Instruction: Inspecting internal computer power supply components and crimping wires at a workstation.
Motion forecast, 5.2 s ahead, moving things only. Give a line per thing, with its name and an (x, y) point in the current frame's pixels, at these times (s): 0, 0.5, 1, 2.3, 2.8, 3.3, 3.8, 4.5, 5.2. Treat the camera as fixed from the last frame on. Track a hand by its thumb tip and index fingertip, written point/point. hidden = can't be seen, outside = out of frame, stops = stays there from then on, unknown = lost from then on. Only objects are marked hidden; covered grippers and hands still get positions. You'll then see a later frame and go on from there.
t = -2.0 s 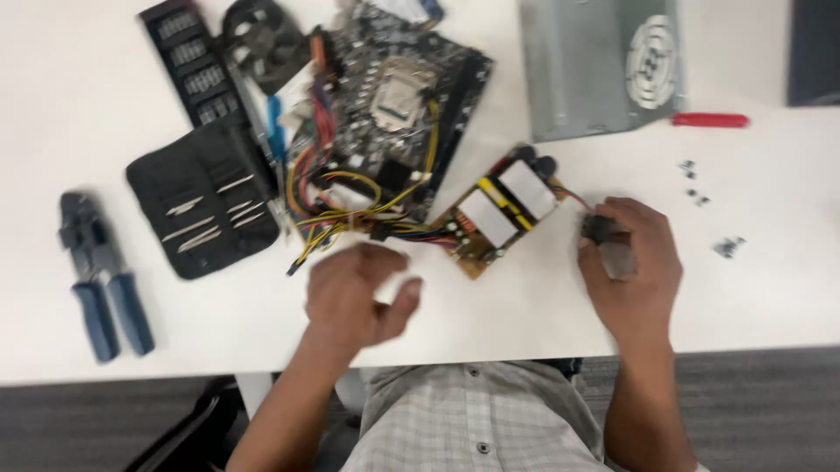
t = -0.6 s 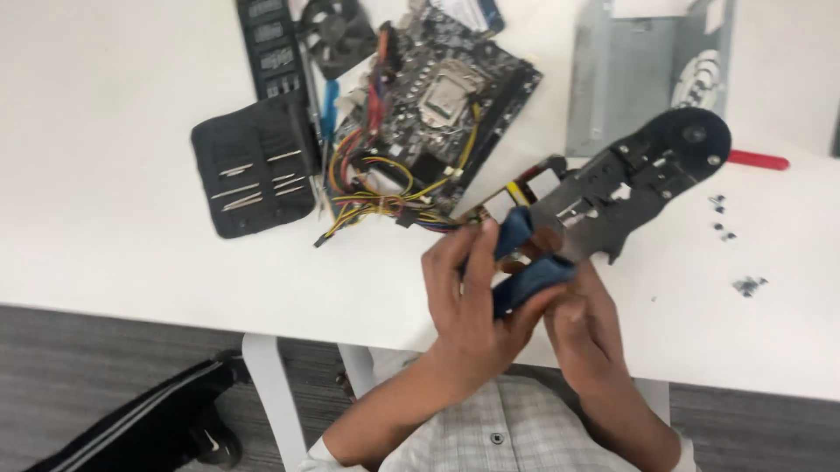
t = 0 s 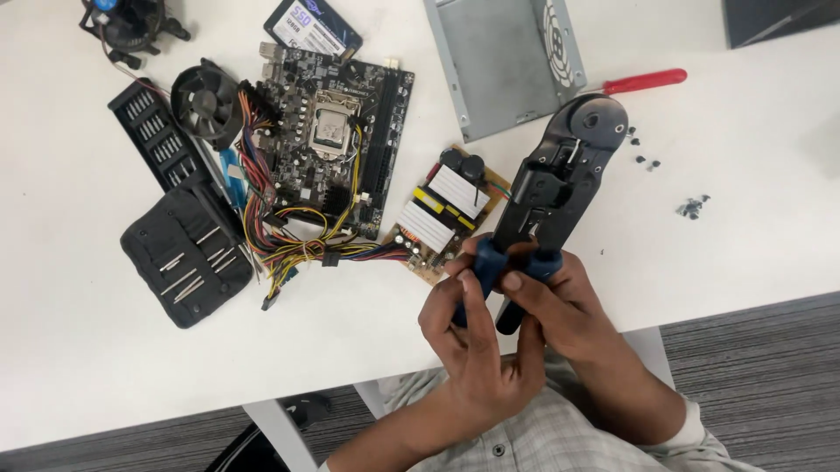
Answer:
blue-handled crimping tool: (545, 203) (618, 195) (615, 197) (553, 202) (543, 182) (534, 183) (530, 187) (513, 179) (507, 174)
power supply circuit board with wires: (444, 212) (444, 212) (474, 220) (468, 241) (465, 244) (463, 249) stops
left hand: (523, 308)/(464, 277) (555, 323)/(522, 245) (501, 181)/(513, 165) (521, 174)/(517, 173) (527, 190)/(525, 183) (527, 198)/(521, 190) (525, 198)/(520, 188) (521, 201)/(512, 195) (519, 207)/(517, 199)
right hand: (513, 274)/(489, 249) (539, 262)/(538, 218) (559, 251)/(571, 207) (524, 252)/(540, 228) (537, 259)/(537, 230) (538, 254)/(535, 249) (527, 242)/(549, 267) (536, 232)/(530, 242) (526, 228)/(547, 234)

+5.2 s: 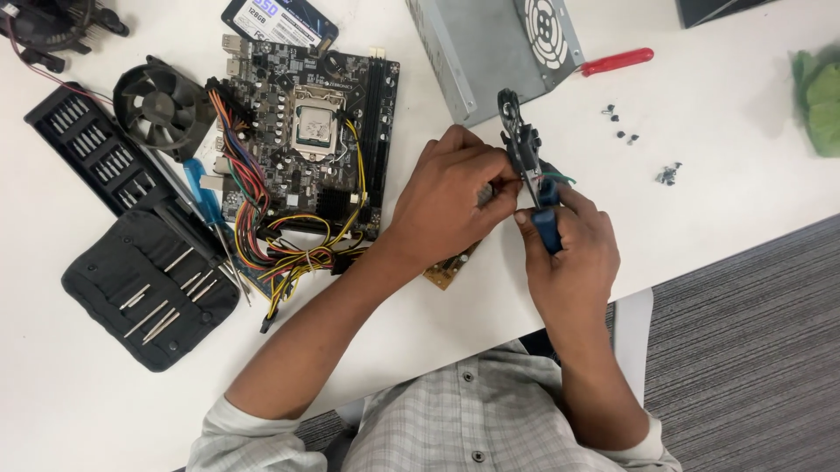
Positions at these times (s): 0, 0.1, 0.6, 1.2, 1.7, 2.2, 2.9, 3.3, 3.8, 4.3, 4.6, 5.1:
blue-handled crimping tool: (529, 168) (528, 166) (526, 170) (533, 171) (539, 178) (539, 179) (534, 177) (536, 177) stops
power supply circuit board with wires: (457, 246) (460, 247) (468, 243) (464, 251) (453, 259) (451, 264) (452, 265) (452, 264) (457, 264) (457, 266) (461, 263) (465, 261)
left hand: (511, 195)/(509, 187) (511, 192)/(514, 182) (516, 193)/(513, 184) (526, 198)/(521, 185) (532, 213)/(512, 193) (529, 201)/(510, 195) (525, 196)/(513, 189) (525, 196)/(513, 187) (540, 226)/(508, 199) (542, 229)/(504, 199) (552, 253)/(524, 206) (554, 254)/(515, 220)
right hand: (517, 215)/(536, 219) (520, 214)/(539, 215) (517, 215)/(542, 209) (515, 216)/(556, 192) (517, 225)/(511, 227) (522, 227)/(513, 215) (514, 230)/(509, 218) (515, 229)/(506, 215) (517, 224)/(510, 224) (515, 221)/(511, 221) (538, 232)/(540, 217) (539, 234)/(535, 211)

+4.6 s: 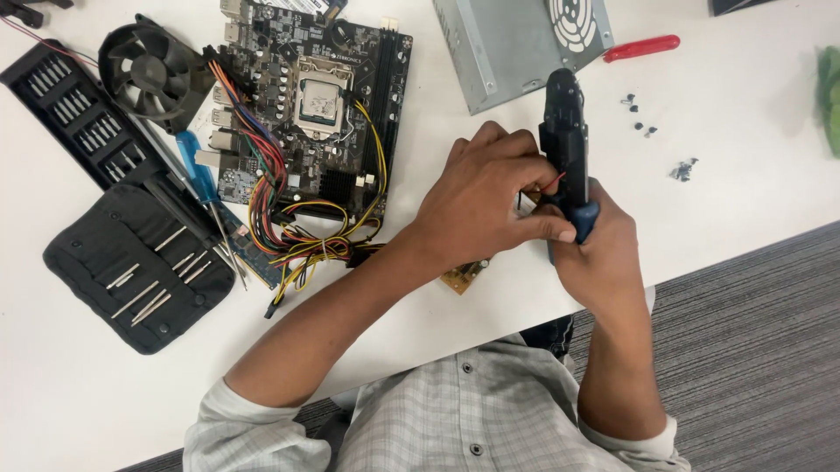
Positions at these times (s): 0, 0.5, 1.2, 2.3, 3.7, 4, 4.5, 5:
blue-handled crimping tool: (567, 160) (562, 163) (566, 160) (570, 155) (562, 157) (563, 155) (586, 156) (609, 153)
power supply circuit board with wires: (475, 249) (479, 248) (475, 239) (477, 241) (472, 236) (471, 235) (460, 217) (488, 207)
left hand: (572, 243)/(544, 193) (575, 245)/(534, 207) (590, 244)/(528, 208) (596, 231)/(530, 202) (602, 221)/(532, 192) (599, 220)/(532, 191) (593, 211)/(528, 193) (606, 217)/(550, 182)
right hand: (553, 220)/(556, 204) (554, 222)/(551, 198) (564, 223)/(564, 186) (560, 220)/(568, 195) (560, 216)/(556, 210) (559, 217)/(556, 215) (573, 207)/(561, 185) (576, 199)/(572, 178)

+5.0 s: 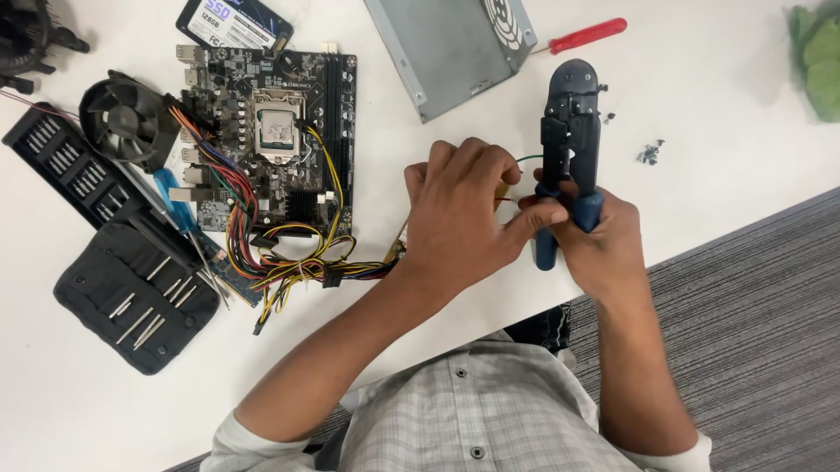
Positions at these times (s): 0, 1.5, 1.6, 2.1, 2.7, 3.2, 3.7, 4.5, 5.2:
power supply circuit board with wires: (446, 226) (455, 202) stops
left hand: (564, 220)/(506, 194) (458, 212)/(466, 251) (460, 219)/(467, 250) (451, 223)/(459, 250) (459, 215)/(461, 253) (460, 233)/(466, 264) (453, 231)/(464, 264) (446, 213)/(460, 267) (475, 279)/(466, 268)

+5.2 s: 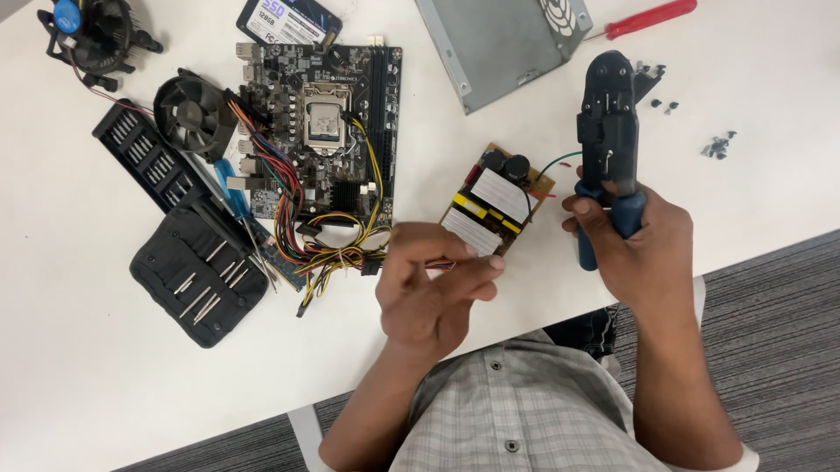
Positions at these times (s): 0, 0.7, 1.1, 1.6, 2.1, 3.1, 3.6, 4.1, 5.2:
blue-handled crimping tool: (608, 155) (598, 156) (597, 155) (593, 153) (592, 152) (584, 163) stops
left hand: (501, 275)/(492, 264) (542, 311)/(560, 334) (539, 331)/(568, 338) (549, 329)/(576, 348) (572, 356)/(554, 366) (507, 276)/(520, 294) (536, 302)/(552, 311) (534, 308)/(515, 342) (534, 312)/(513, 352)
right hand: (573, 199)/(585, 183) (570, 196)/(580, 176) (567, 198)/(579, 186) (564, 197)/(576, 186) (565, 197)/(577, 192) (588, 201)/(615, 193) (575, 305)/(574, 289) (563, 310)/(604, 304) (584, 363)/(605, 323)

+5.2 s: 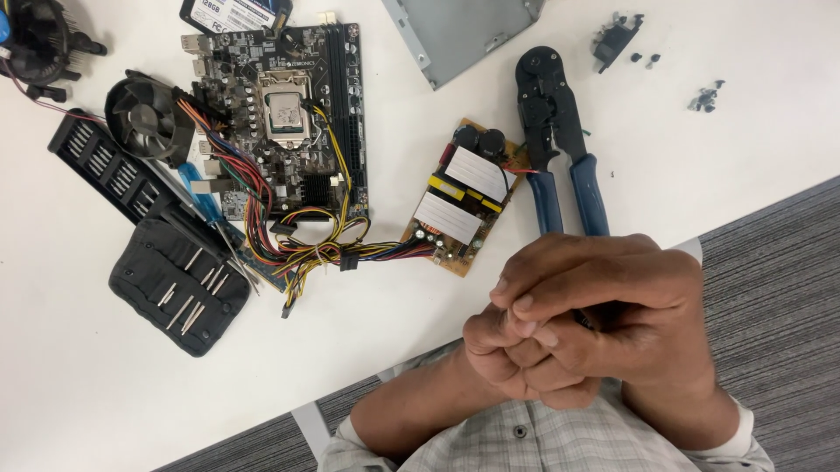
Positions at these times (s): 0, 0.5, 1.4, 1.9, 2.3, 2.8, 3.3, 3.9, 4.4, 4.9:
blue-handled crimping tool: (556, 142) (556, 142) (556, 142) (556, 142) (556, 142) (556, 142) (556, 142) (552, 159) (590, 147) (615, 162)
power supply circuit board with wires: (463, 194) (463, 194) (463, 194) (463, 194) (463, 194) (463, 194) (463, 194) (491, 207) (477, 208) (477, 211)
left hand: (517, 311)/(501, 349) (517, 310)/(502, 351) (525, 320)/(520, 349) (526, 311)/(515, 342) (526, 319)/(509, 352) (518, 333)/(497, 367) (494, 282)/(500, 339) (530, 216)/(505, 161) (518, 192)/(515, 183) (516, 175)/(513, 167)
right hand: (578, 349)/(598, 310) (574, 353)/(593, 330) (535, 348)/(536, 308) (539, 360)/(540, 308) (537, 361)/(540, 308) (542, 333)/(540, 288) (587, 258)/(585, 252) (537, 220)/(586, 182) (599, 216)/(610, 202) (620, 234)/(605, 246)

